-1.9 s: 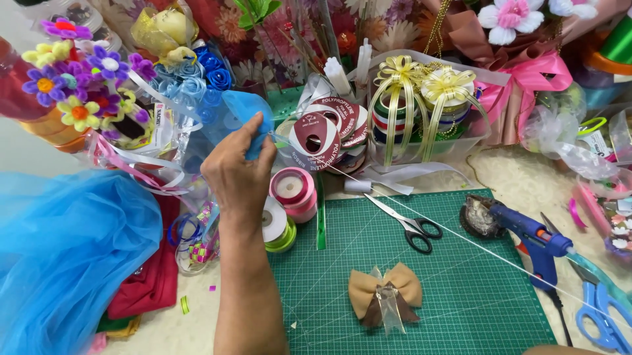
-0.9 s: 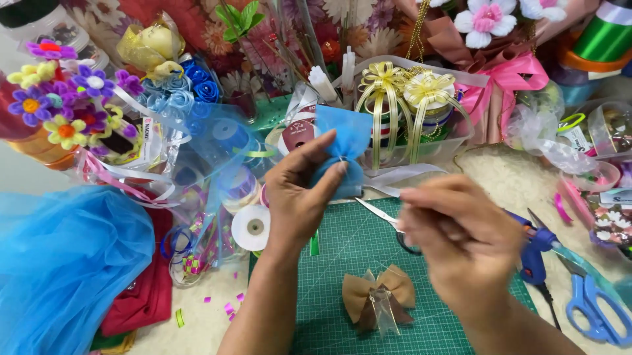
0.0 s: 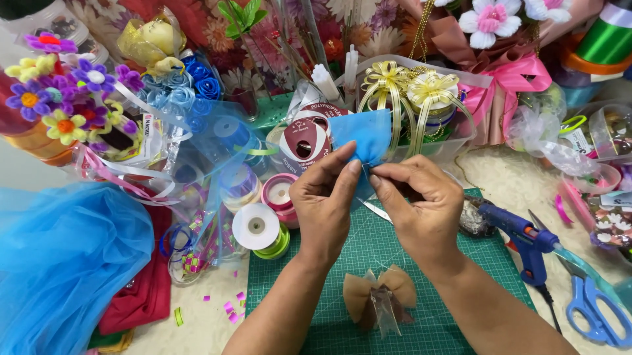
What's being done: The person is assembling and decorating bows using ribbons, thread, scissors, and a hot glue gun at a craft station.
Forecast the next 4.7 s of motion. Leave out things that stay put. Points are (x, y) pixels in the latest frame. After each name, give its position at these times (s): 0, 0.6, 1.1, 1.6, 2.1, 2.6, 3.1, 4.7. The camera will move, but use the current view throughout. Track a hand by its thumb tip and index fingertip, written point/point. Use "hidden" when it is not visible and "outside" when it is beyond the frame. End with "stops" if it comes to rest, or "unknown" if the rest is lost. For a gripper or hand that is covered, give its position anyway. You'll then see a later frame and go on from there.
blue tulle bow: (361, 158) (361, 160) (359, 159) (362, 160) (363, 161) (357, 158) (362, 154) (199, 118)
needle with white thread: (366, 172) (365, 171) (365, 171) (365, 173) (363, 174) (360, 171) (372, 172) (411, 212)
left hand: (357, 162)/(350, 139) (359, 164)/(351, 141) (357, 164)/(350, 141) (356, 165)/(350, 144) (353, 166)/(348, 146) (349, 164)/(339, 140) (358, 168)/(335, 131) (206, 126)/(154, 113)
right hand: (374, 172)/(372, 167) (373, 172)/(371, 168) (374, 171)/(369, 169) (371, 172)/(369, 169) (366, 170)/(368, 170) (368, 177)/(368, 173) (378, 169)/(381, 157) outside

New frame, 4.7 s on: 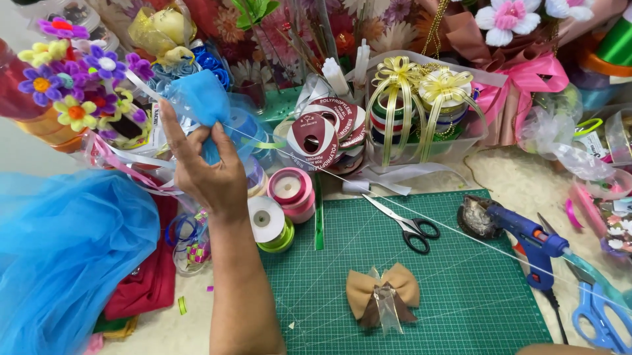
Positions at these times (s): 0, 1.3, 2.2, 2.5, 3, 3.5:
blue tulle bow: (207, 113) (368, 155) (364, 160) (364, 160) (363, 159) (369, 158)
needle with white thread: (420, 215) (371, 180) (368, 181) (368, 182) (367, 180) (372, 179)
left hand: (214, 121)/(162, 107) (363, 169)/(307, 131) (361, 168)/(321, 124) (360, 168)/(323, 123) (359, 167)/(318, 119) (364, 170)/(314, 118)
right hand: outside (381, 181)/(375, 173) (375, 180)/(372, 177) (374, 177)/(373, 177) (372, 179)/(373, 178) (377, 175)/(379, 180)

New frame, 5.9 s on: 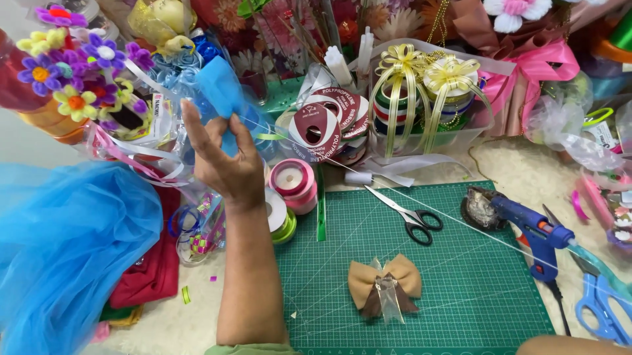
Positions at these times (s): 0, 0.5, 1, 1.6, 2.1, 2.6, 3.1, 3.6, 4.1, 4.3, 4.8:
blue tulle bow: (227, 106) (288, 109) (280, 109) (280, 116) (262, 111) (282, 110) (331, 132) (358, 144) (360, 147) (361, 147) (330, 129)
black-handled scissors: (407, 215) (407, 215) (407, 215) (407, 215) (407, 215) (416, 211) (417, 190) (416, 190) (416, 191) (418, 191) (421, 207)
needle with white thread: (420, 204) (407, 235) (389, 240) (389, 245) (389, 244) (385, 244) (383, 235) (383, 231) (384, 232) (387, 237) (387, 237)
left hand: (230, 115)/(184, 106) (285, 119)/(204, 91) (276, 113)/(195, 85) (273, 115)/(198, 86) (256, 112)/(184, 86) (276, 119)/(213, 84) (322, 137)/(267, 84) (353, 148)/(305, 88) (356, 150)/(309, 89) (356, 151)/(310, 89) (330, 136)/(281, 89)

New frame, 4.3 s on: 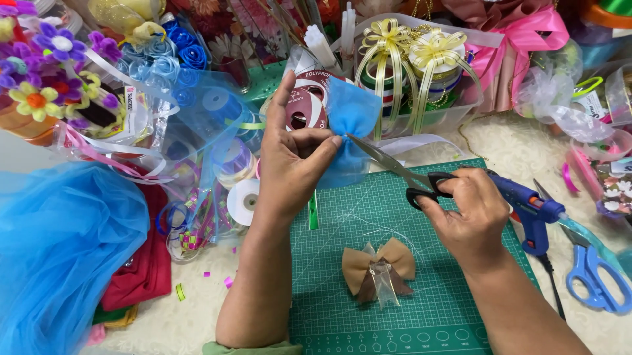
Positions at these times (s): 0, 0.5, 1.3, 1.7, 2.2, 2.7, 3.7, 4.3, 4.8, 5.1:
blue tulle bow: (347, 134) (314, 117) (405, 141) (404, 148) (380, 188) (376, 195) (375, 199) (369, 196) (365, 202) (372, 204)
black-handled scissors: (409, 177) (414, 192) (384, 166) stops
left hand: (341, 139)/(288, 74) (313, 123)/(259, 76) (370, 137)/(352, 105) (404, 157)/(367, 94) (379, 189)/(358, 154) (381, 195)/(341, 160) (369, 195)/(341, 156) (368, 190)/(360, 176) (355, 180)/(353, 182) (363, 183)/(361, 186)
right hand: (417, 189)/(445, 190) (429, 208)/(435, 195) (418, 153)/(412, 142) (416, 155)/(415, 147) (390, 194)/(393, 180) (380, 197)/(388, 182) (397, 173)/(397, 174) (389, 188)/(394, 174) (401, 179)/(399, 170) (389, 187)/(394, 171)

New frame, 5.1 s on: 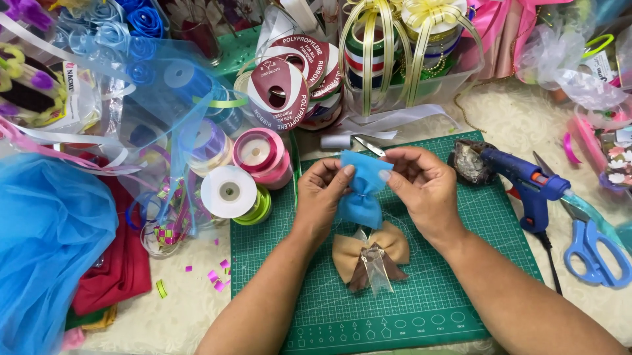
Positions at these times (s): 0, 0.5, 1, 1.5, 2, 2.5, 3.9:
blue tulle bow: (362, 189) (365, 195) (361, 197) (360, 195) (363, 199) (365, 193) (373, 173)
left hand: (351, 166)/(350, 169) (363, 174)/(354, 153) (351, 166)/(346, 160) (342, 161)/(340, 160) (380, 192)/(361, 144) (379, 203)/(348, 138) (361, 176)/(327, 134)
right hand: (380, 171)/(386, 153) (382, 169)/(390, 157) (384, 168)/(388, 163) (386, 166)/(393, 168) (380, 168)/(383, 162) (380, 177)/(378, 169) (371, 182)/(381, 156)

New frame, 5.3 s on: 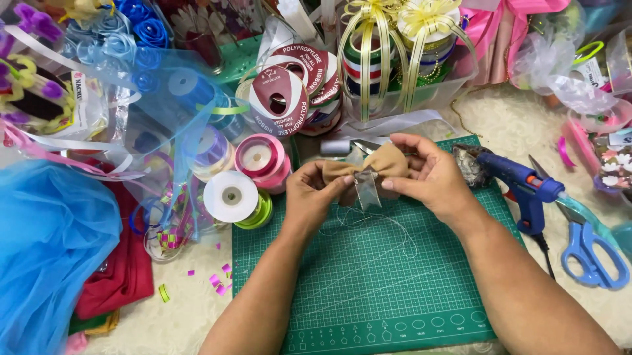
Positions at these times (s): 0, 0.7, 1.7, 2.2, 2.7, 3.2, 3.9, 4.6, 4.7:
tan bow with flower decoration: (364, 175) (367, 164) (370, 163) (370, 163) (363, 176) (362, 175) (369, 180) (347, 163) (340, 159)
left hand: (355, 175)/(344, 166) (339, 169)/(338, 169) (328, 173)/(328, 189) (318, 160)/(356, 158) (348, 175)/(355, 170) (362, 181)/(353, 164) (362, 177)/(356, 163) (348, 167)/(342, 166) (343, 159)/(338, 161)
right hand: (383, 186)/(392, 138) (395, 165)/(404, 158) (402, 160)/(419, 166) (364, 199)/(360, 203) (411, 158)/(420, 137) (394, 160)/(395, 141) (380, 169)/(389, 153) (401, 155)/(385, 149) (388, 166)/(379, 154)

